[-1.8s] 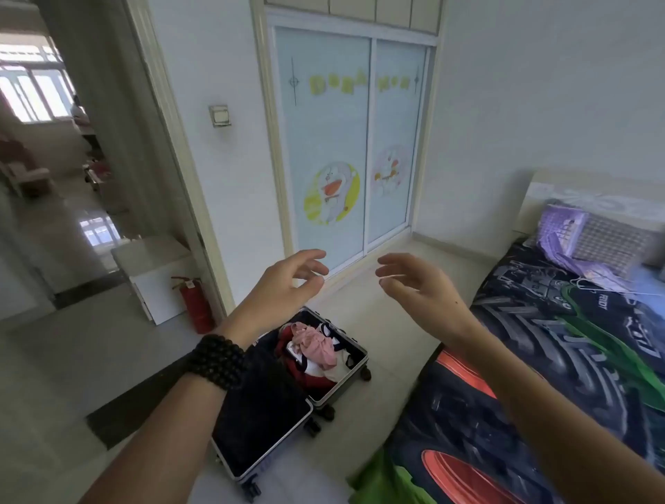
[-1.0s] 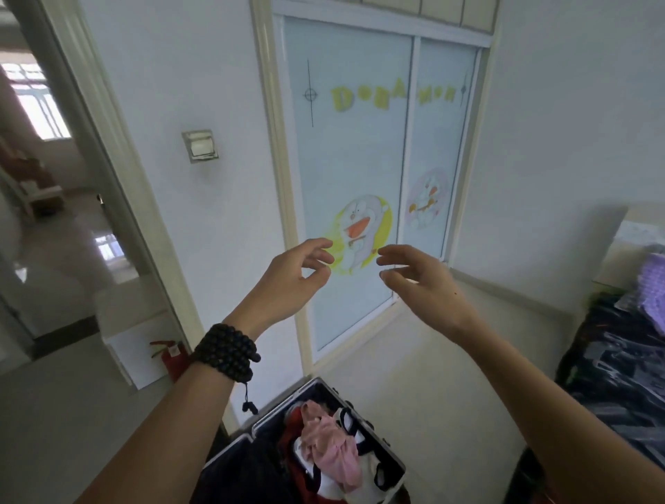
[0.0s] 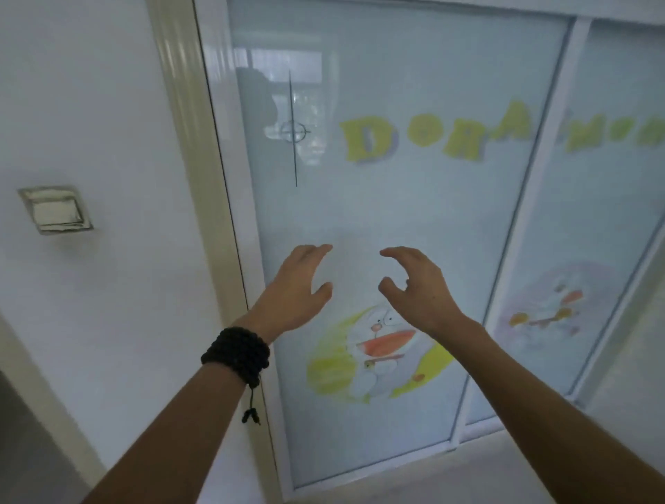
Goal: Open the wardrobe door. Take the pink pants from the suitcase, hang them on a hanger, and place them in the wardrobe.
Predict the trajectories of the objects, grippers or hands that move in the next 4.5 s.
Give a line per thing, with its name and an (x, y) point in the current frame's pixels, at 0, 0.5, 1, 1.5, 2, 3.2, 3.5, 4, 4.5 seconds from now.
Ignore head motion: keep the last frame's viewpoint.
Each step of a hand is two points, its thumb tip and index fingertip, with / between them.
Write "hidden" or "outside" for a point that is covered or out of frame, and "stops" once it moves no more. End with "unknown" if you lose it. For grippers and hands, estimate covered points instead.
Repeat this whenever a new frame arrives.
sliding wardrobe door with yellow cartoon print: (384, 244) (386, 226) (400, 230) (523, 211) (579, 203) (547, 292) stops
left hand: (330, 279)/(328, 244) (315, 224)/(315, 178) (359, 231)/(357, 183) (443, 207)/(411, 181) (511, 202)/(487, 175) (382, 297)/(366, 268) outside/(215, 478) outside outside
right hand: (385, 278)/(383, 251) (384, 223)/(373, 183) (424, 225)/(411, 185) (500, 209)/(505, 174) (565, 221)/(574, 184) (420, 284)/(404, 266) (303, 428)/(276, 408) outside outside

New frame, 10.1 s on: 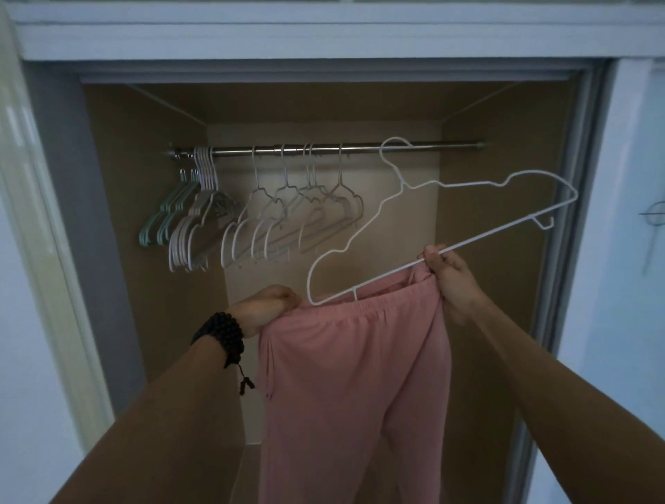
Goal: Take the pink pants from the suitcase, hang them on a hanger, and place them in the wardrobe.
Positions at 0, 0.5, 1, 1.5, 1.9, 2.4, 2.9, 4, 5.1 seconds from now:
pink pants: (353, 385) (361, 382) (380, 394) (389, 389) (383, 387) (361, 407) (373, 412) (395, 401) (374, 403)
white wire hanger: (424, 216) (413, 242) (410, 269) (401, 277) (352, 292) (355, 315) (350, 303) (361, 311) (377, 298)
left hand: (300, 301)/(305, 311) (314, 257)/(318, 268) (345, 275)/(356, 284) (370, 245)/(367, 263) (331, 277)/(329, 290) (360, 293)/(330, 299) (346, 269)/(330, 293) (344, 303)/(332, 321) (319, 318)/(307, 327)
right hand: (425, 247)/(423, 262) (414, 271)/(414, 284) (414, 292)/(418, 302) (431, 319)/(423, 317) (472, 292)/(466, 284) (419, 262)/(404, 261) (427, 328)/(430, 330) (450, 289)/(438, 294) (434, 301)/(432, 309)

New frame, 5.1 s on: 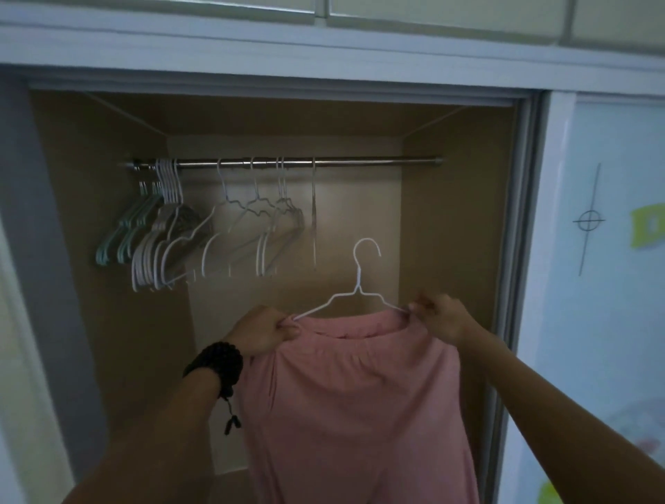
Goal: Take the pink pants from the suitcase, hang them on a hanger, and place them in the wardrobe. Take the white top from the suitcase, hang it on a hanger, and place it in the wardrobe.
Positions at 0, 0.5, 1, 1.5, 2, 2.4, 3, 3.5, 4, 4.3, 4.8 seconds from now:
pink pants: (359, 410) (376, 326) (393, 274) (399, 297) (391, 288) stops
white wire hanger: (359, 307) (369, 225) (378, 188) (391, 204) stops
left hand: (299, 330)/(287, 340) (364, 254)/(373, 259) (388, 205)/(397, 202) (403, 226)/(406, 232) (324, 360)/(320, 345) outside outside outside outside outside outside
right hand: (409, 306)/(408, 313) (414, 269)/(410, 266) (438, 207)/(428, 215) (429, 227)/(416, 232) (389, 344)/(388, 352) outside outside outside outside outside outside

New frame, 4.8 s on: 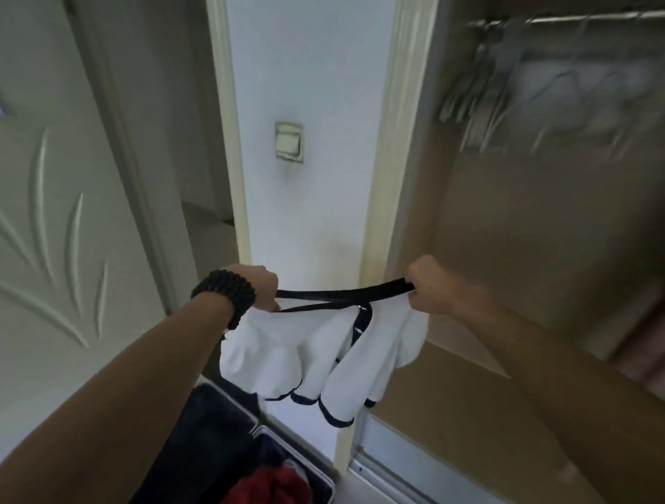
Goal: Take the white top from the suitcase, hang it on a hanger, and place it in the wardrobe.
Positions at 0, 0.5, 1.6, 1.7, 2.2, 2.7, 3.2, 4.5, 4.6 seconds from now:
white top with black trim: (322, 348) (561, 357) outside outside outside (595, 264) (557, 268) outside (660, 291)
pale pinkish-white wire hanger: outside outside outside outside outside (644, 125) (581, 152) (604, 212) (604, 208)
left hand: (280, 305)/(264, 295) (456, 238)/(479, 230) outside outside outside (556, 133)/(542, 157) (533, 160)/(521, 174) outside/(597, 203) outside/(623, 202)
right hand: (420, 292)/(421, 295) outside outside outside outside outside/(658, 169) (624, 168)/(604, 190) outside outside

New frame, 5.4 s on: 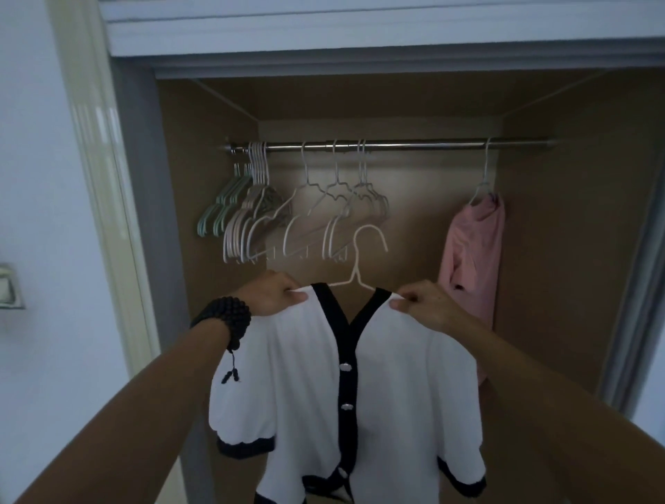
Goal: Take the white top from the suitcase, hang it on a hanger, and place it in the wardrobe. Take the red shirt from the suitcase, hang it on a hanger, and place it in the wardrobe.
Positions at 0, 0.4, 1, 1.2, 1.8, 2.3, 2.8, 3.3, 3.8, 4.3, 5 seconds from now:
pink pants: (473, 275) (473, 275) (473, 275) (473, 275) (564, 258) (577, 302) (552, 378) hidden hidden hidden hidden
white wire hanger: (484, 197) (484, 197) (484, 197) (484, 197) (519, 193) (531, 199) hidden hidden hidden hidden hidden
white top with black trim: (348, 390) (322, 365) (421, 303) (426, 281) (477, 283) (512, 280) (484, 299) hidden hidden hidden hidden
pale pinkish-white wire hanger: (355, 291) (366, 266) (422, 202) (445, 187) (485, 189) (507, 191) hidden hidden hidden hidden hidden
left hand: (307, 290)/(280, 299) (333, 266)/(328, 266) (411, 210)/(404, 217) (436, 196)/(434, 207) (477, 199)/(476, 209) (503, 229)/(490, 222) (291, 429)/(280, 389) outside outside outside outside
right hand: (394, 301)/(403, 312) (424, 288)/(414, 287) (454, 220)/(458, 221) (456, 209)/(456, 204) (525, 199)/(531, 210) (539, 222)/(536, 224) (377, 391)/(367, 384) outside outside outside outside

